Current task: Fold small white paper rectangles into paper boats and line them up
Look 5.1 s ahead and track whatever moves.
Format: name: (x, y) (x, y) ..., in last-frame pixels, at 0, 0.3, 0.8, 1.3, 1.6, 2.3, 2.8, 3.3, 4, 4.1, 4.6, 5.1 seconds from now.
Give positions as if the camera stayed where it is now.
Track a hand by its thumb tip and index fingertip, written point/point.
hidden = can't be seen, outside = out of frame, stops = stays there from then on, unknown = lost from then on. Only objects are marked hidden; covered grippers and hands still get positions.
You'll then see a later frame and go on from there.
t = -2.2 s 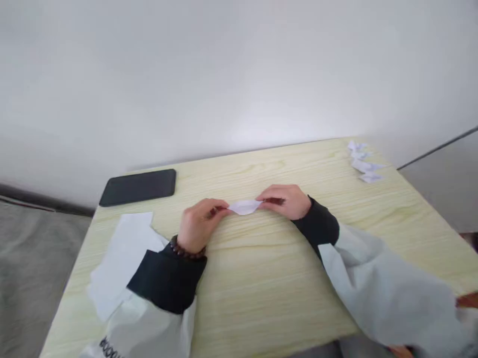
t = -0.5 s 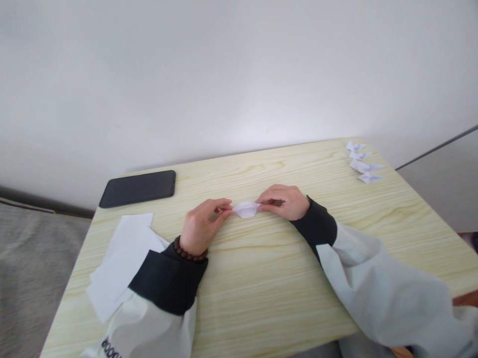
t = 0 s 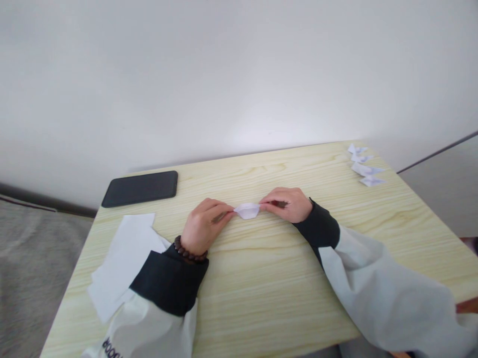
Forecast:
white paper boat: (247, 211) (252, 203) (294, 169) (315, 171) (323, 178) (357, 183) (374, 194) stops
small white paper sheet: hidden hidden hidden hidden hidden hidden hidden hidden (146, 241) (140, 236) stops
left hand: (235, 213)/(235, 211) (233, 205)/(232, 206) (251, 204)/(255, 200) (260, 210)/(262, 197) (269, 212)/(272, 205) (307, 206)/(309, 200) (308, 206)/(312, 201) (261, 224)/(269, 212) (171, 250)/(158, 226) (167, 247)/(157, 224) (155, 242)/(152, 239) (166, 247)/(148, 244)
right hand: (261, 206)/(261, 207) (264, 195)/(262, 195) (309, 163)/(307, 168) (334, 167)/(332, 172) (341, 175)/(340, 179) (379, 181)/(373, 182) (391, 184)/(392, 181) (278, 197)/(272, 194) (241, 202)/(237, 198) stops

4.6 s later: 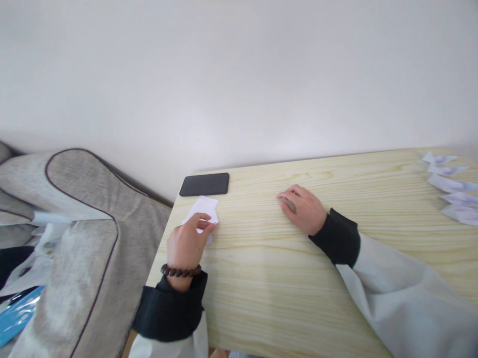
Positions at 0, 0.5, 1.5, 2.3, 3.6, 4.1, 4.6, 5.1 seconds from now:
small white paper sheet: (202, 214) (204, 215) (289, 188) (299, 197) (292, 212) (293, 216) stops
left hand: (212, 224)/(210, 221) (220, 229)/(209, 224) (277, 201)/(273, 200) (292, 216)/(287, 199) (288, 205)/(283, 198) (288, 204)/(283, 204) stops
right hand: (283, 202)/(277, 199) (282, 202)/(277, 199) (304, 191)/(308, 175) (303, 194)/(301, 181) (298, 202)/(296, 205) stops

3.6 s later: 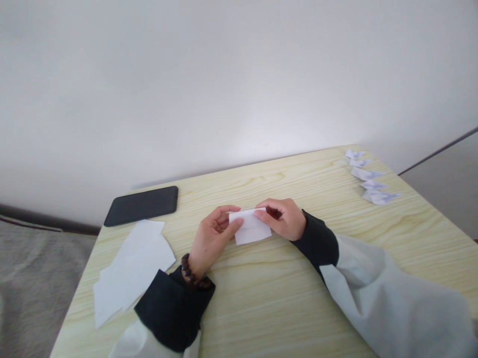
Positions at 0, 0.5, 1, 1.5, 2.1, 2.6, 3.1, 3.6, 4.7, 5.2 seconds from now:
left hand: (245, 220)/(240, 211) (246, 218)/(242, 217) (246, 219)/(244, 219) (246, 219)/(244, 218) (246, 219)/(244, 218) (249, 225)/(249, 226) (243, 222)/(241, 224) (244, 222)/(243, 223) (238, 220)/(244, 221) (244, 226)/(245, 229)
right hand: (255, 213)/(255, 216) (255, 214)/(253, 216) (255, 217)/(253, 217) (255, 217)/(253, 217) (255, 217)/(253, 216) (253, 223)/(253, 224) (259, 219)/(260, 220) (254, 221)/(253, 218) (257, 222)/(259, 225) (262, 220)/(258, 225)

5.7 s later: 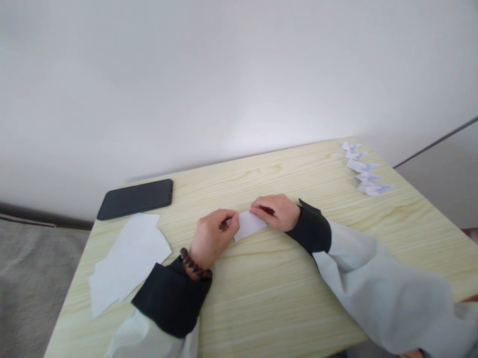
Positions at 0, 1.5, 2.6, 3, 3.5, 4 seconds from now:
left hand: (237, 217)/(239, 221) (240, 216)/(243, 206) (242, 225)/(244, 207) stops

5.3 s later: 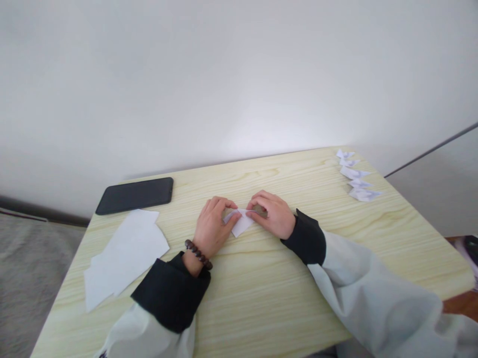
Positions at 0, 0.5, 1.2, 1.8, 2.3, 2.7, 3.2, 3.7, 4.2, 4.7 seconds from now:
small white paper sheet: (241, 222) (243, 227) (242, 228) (240, 227) (248, 231) (243, 234) (243, 228) (244, 226) (249, 222) (248, 224)
left hand: (238, 214)/(235, 209) (243, 217)/(244, 219) (239, 215)/(235, 223) (237, 214)/(233, 221) (231, 211)/(233, 219) (242, 218)/(239, 227) (239, 215)/(239, 226) (235, 217)/(242, 213) (239, 220)/(247, 216) (232, 220)/(248, 216)
right hand: (247, 213)/(249, 212) (248, 219)/(250, 220) (256, 217)/(258, 224) (258, 215)/(255, 226) (256, 221)/(260, 227) (254, 223)/(259, 229) (253, 220)/(258, 227) (254, 216)/(259, 221) (255, 208)/(257, 210) (253, 210)/(256, 210)

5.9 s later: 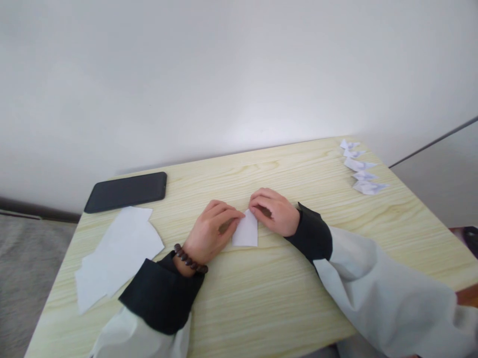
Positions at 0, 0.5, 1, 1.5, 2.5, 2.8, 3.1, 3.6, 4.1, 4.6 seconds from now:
small white paper sheet: (246, 231) (243, 211) (241, 202) (239, 203) (242, 198) stops
left hand: (239, 220)/(246, 219) (233, 224)/(243, 207) (233, 224)/(240, 207) (237, 217)/(240, 214) (238, 225)/(247, 212) (238, 227)/(249, 215) (240, 226)/(251, 210) stops
right hand: (251, 209)/(250, 212) (244, 233)/(244, 217) (247, 213)/(249, 213) (247, 216)/(247, 214) (251, 204)/(251, 206) (252, 201)/(253, 200) (254, 199)/(250, 198) (257, 208)/(254, 209) (253, 204)/(253, 205) (254, 201)/(254, 201)

